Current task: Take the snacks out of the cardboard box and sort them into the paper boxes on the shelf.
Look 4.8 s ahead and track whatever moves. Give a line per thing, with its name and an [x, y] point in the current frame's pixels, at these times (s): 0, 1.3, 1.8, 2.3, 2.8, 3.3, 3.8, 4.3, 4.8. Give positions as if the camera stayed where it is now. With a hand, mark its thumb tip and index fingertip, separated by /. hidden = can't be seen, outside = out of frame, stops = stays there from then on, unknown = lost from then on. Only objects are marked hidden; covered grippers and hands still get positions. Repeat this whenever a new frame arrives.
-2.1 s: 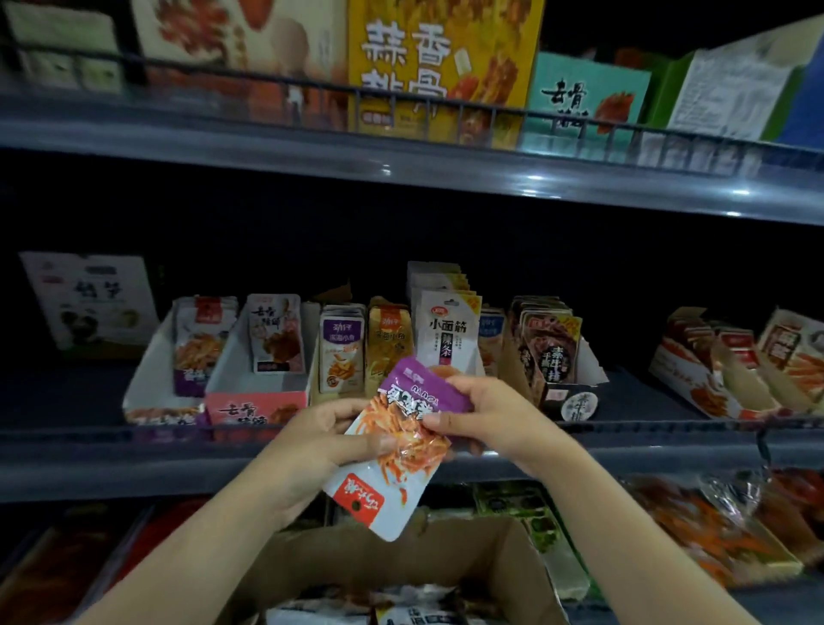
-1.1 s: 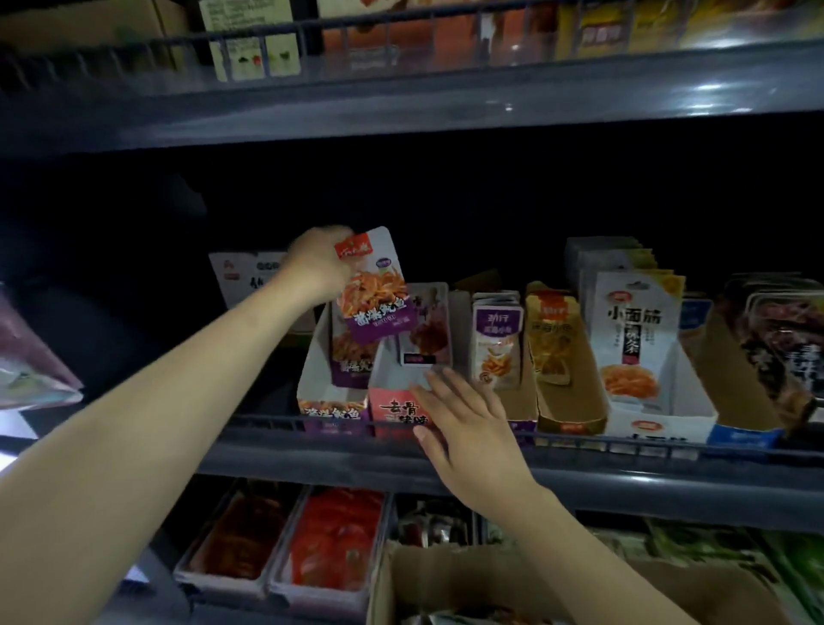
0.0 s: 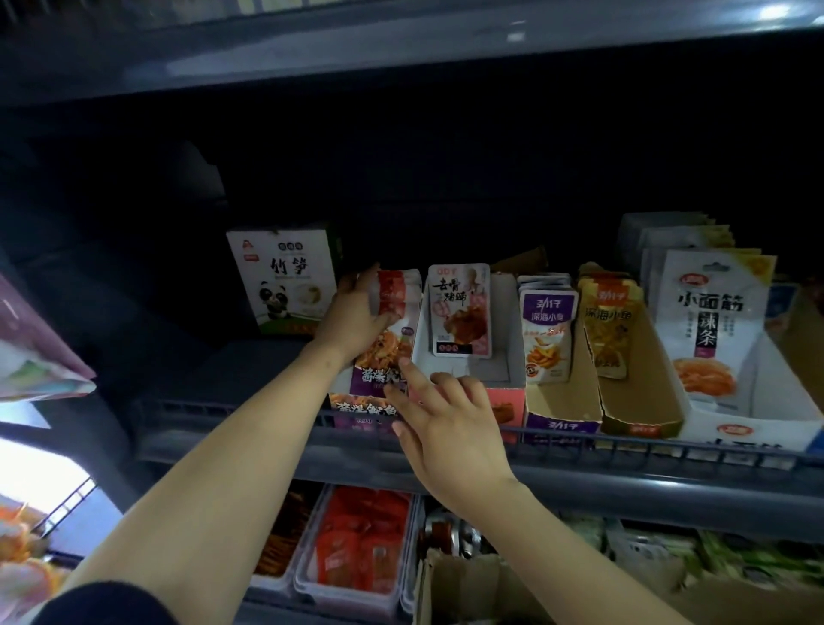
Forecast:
pink and white pork trotter snack packet: hidden outside outside outside hidden hidden hidden [608, 589] [595, 608]
left hand: [398, 312]/[377, 257] outside outside outside outside outside outside outside/[646, 595] outside
right hand: [403, 423]/[401, 398] outside outside outside outside outside outside outside outside

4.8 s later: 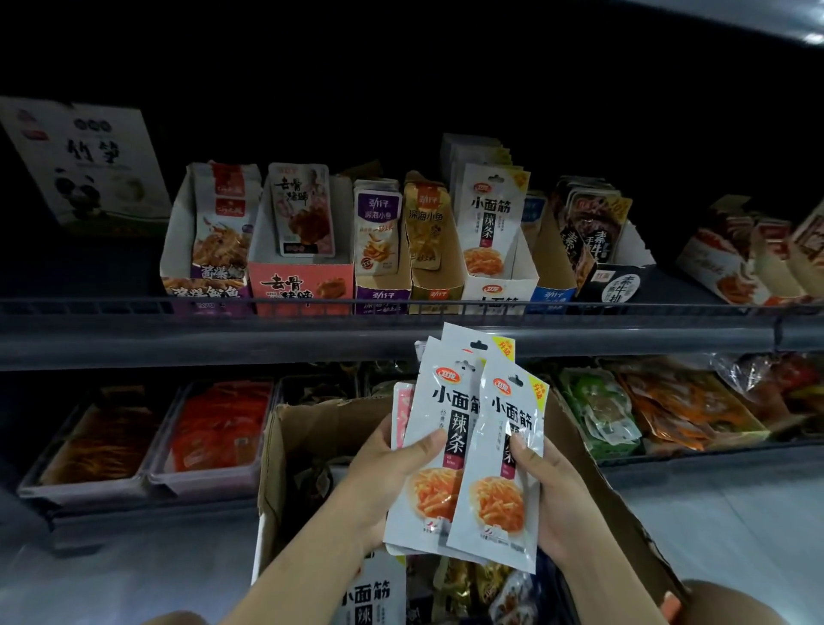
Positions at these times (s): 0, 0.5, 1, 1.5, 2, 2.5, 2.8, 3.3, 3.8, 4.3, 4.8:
stack of white spicy gluten strip packets: [469, 451] [469, 438] [471, 448] [482, 441] [502, 447] [491, 445] [506, 435] [528, 382] [529, 257] [494, 205] [496, 231]
small purple and white fish snack packet: [422, 352] [395, 350] [398, 346] [398, 352] [425, 359] [430, 362] [436, 355] [424, 318] [408, 276] [399, 269] [400, 271]
pink and white pork trotter snack packet: [402, 415] [387, 418] [390, 420] [395, 441] [402, 460] [408, 467] [421, 458] [419, 414] [412, 368] stops
left hand: [450, 447]/[441, 416] [444, 435]/[431, 407] [449, 437]/[430, 409] [438, 421]/[435, 410] [444, 428]/[439, 430] [452, 437]/[444, 441] [438, 432]/[438, 419] [431, 378]/[422, 362] [419, 332]/[416, 322] [409, 326]/[404, 313] [410, 328]/[406, 316]
right hand: [509, 450]/[482, 424] [518, 439]/[497, 417] [489, 447]/[475, 425] [516, 431]/[487, 417] [515, 432]/[505, 411] [493, 425]/[477, 413] [514, 416]/[508, 408] [533, 365]/[529, 350] [526, 241]/[536, 230] [491, 193]/[518, 168] [491, 260]/[508, 205]

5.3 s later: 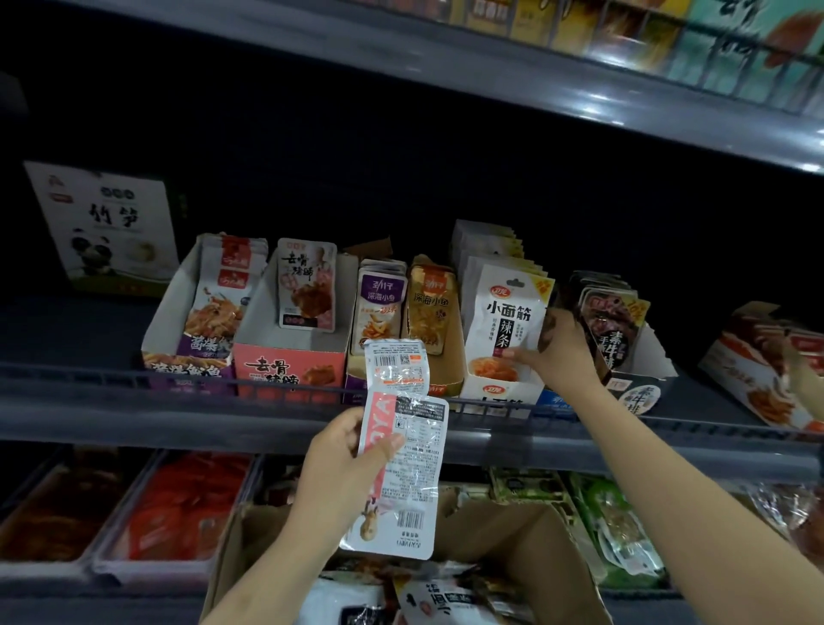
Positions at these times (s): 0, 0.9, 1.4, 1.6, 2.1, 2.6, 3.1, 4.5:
small purple and white fish snack packet: [397, 370] [433, 383] [388, 431] [383, 436] [403, 436] [403, 282] [382, 317] [377, 316]
pink and white pork trotter snack packet: [399, 474] [382, 506] [358, 493] [361, 499] [363, 500] [331, 445] [322, 439] [356, 415]
left hand: [399, 439]/[396, 424] [389, 477]/[386, 445] [345, 450]/[356, 437] [357, 473]/[354, 440] [365, 458]/[362, 422] [324, 413]/[317, 402] [314, 405]/[306, 398] [347, 422]/[276, 347]
right hand: [502, 350]/[545, 310] [457, 374]/[441, 389] [387, 515]/[379, 452] [388, 491]/[380, 420] [429, 394]/[418, 384] [429, 255]/[435, 242] [396, 290]/[399, 279] [390, 430]/[371, 395]

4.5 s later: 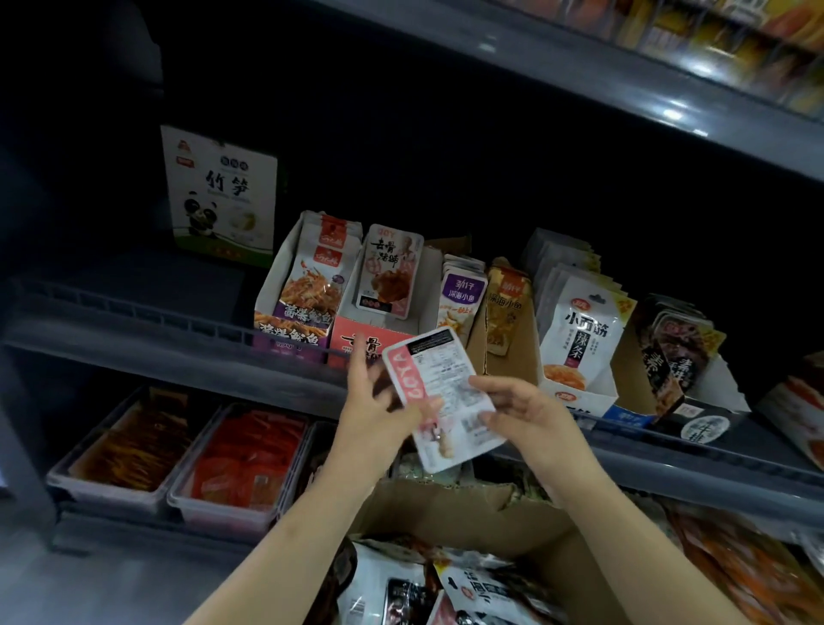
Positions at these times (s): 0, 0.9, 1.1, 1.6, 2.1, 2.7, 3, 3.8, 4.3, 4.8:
pink and white pork trotter snack packet: [443, 399] [402, 340] [418, 276] [396, 277] [391, 272] stops
pink and white pork trotter snack packet: hidden hidden hidden hidden hidden hidden hidden hidden outside [531, 624]
left hand: [442, 404]/[378, 326] [381, 331]/[399, 322] [383, 347]/[377, 308] [373, 377]/[372, 321] [370, 374]/[374, 327] [369, 376]/[370, 329] [394, 436]/[398, 392] outside/[433, 595] outside outside
right hand: [477, 418]/[467, 382] [436, 302]/[438, 301] [452, 232]/[451, 236] [415, 231]/[417, 237] [415, 241]/[430, 236] [413, 278]/[416, 242] [445, 407]/[441, 360] outside outside outside

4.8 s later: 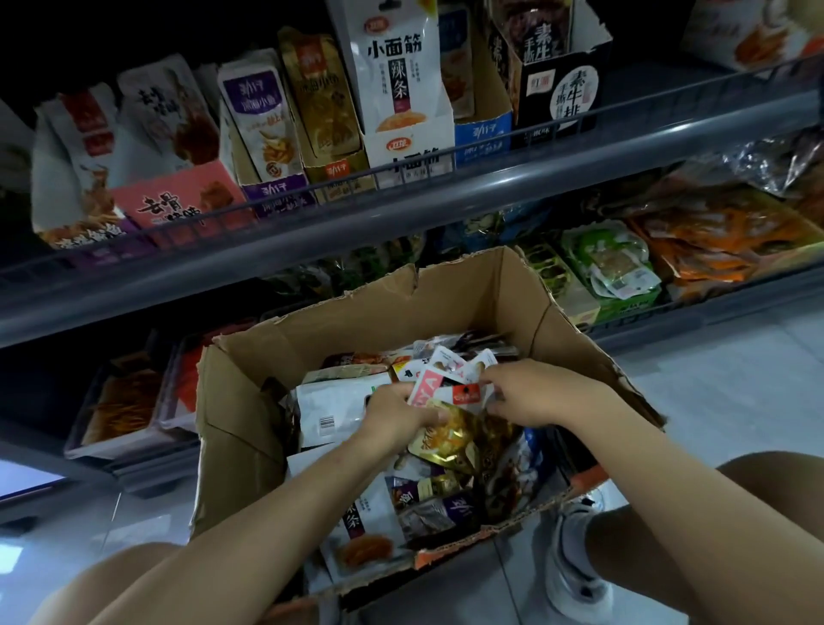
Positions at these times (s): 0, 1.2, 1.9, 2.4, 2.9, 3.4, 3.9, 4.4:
small gold fish snack packet: [444, 436] [374, 312] [369, 342] [380, 305] [360, 235] [261, 35] [283, 75] [288, 92]
pair of purple and white squid snack packets: [463, 399] [380, 334] [372, 355] [365, 340] [325, 269] [262, 231] [242, 232] [263, 228]
pair of pink and white pork trotter snack packets: [427, 389] [311, 344] [316, 372] [307, 361] [272, 291] [198, 262] [186, 264] [207, 255]
pink and white pork trotter snack packet: [479, 365] [343, 240] [469, 426] [469, 426] [469, 426] hidden hidden hidden
left hand: [449, 419]/[440, 411] [324, 316]/[341, 300] [328, 329]/[357, 321] [326, 334]/[331, 320] [295, 268]/[293, 253] [222, 228]/[205, 219] [205, 229]/[188, 216] [227, 224]/[214, 216]
right hand: [487, 397]/[475, 379] [394, 313]/[411, 301] [393, 337]/[406, 321] [415, 301]/[430, 295] [411, 231]/[423, 211] outside [321, 48]/[315, 38] [315, 49]/[302, 37]

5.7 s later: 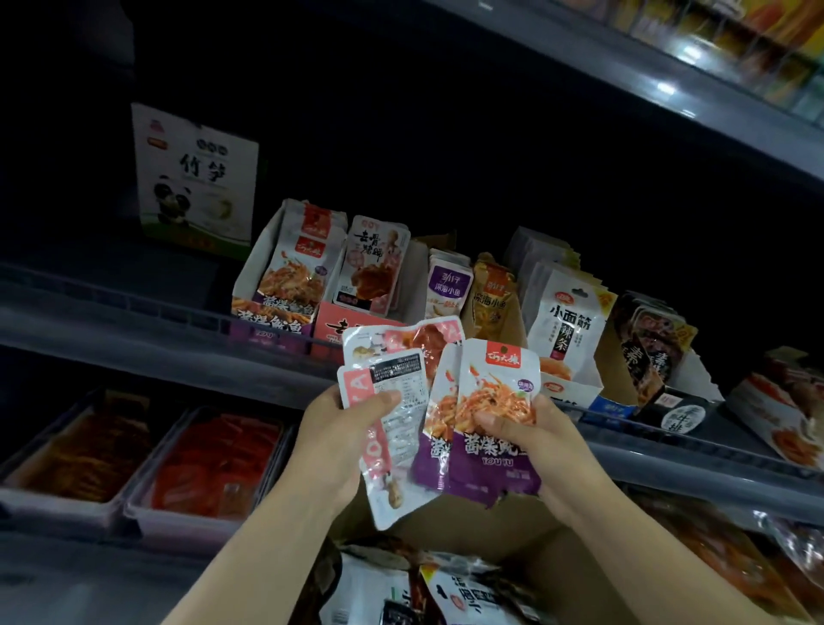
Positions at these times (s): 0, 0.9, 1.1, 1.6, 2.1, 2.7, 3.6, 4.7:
pair of purple and white squid snack packets: [484, 420] [426, 397] [429, 400] [435, 338] [408, 330] [368, 326] [289, 261] [292, 264]
pair of pink and white pork trotter snack packets: [389, 419] [361, 409] [360, 407] [354, 388] [351, 392] [312, 402] [270, 392] [277, 388]
left hand: [400, 399]/[396, 387] [400, 392]/[385, 377] [398, 394]/[385, 379] [360, 363]/[344, 358] [362, 360]/[348, 354] [327, 368]/[311, 357] [280, 365]/[267, 358] [287, 362]/[272, 351]
right hand: [474, 411]/[488, 388] [410, 427]/[427, 371] [429, 375]/[424, 372] [436, 315]/[445, 300] [410, 296]/[426, 283] [368, 300]/[380, 275] [286, 246]/[300, 218] [302, 263]/[302, 204]

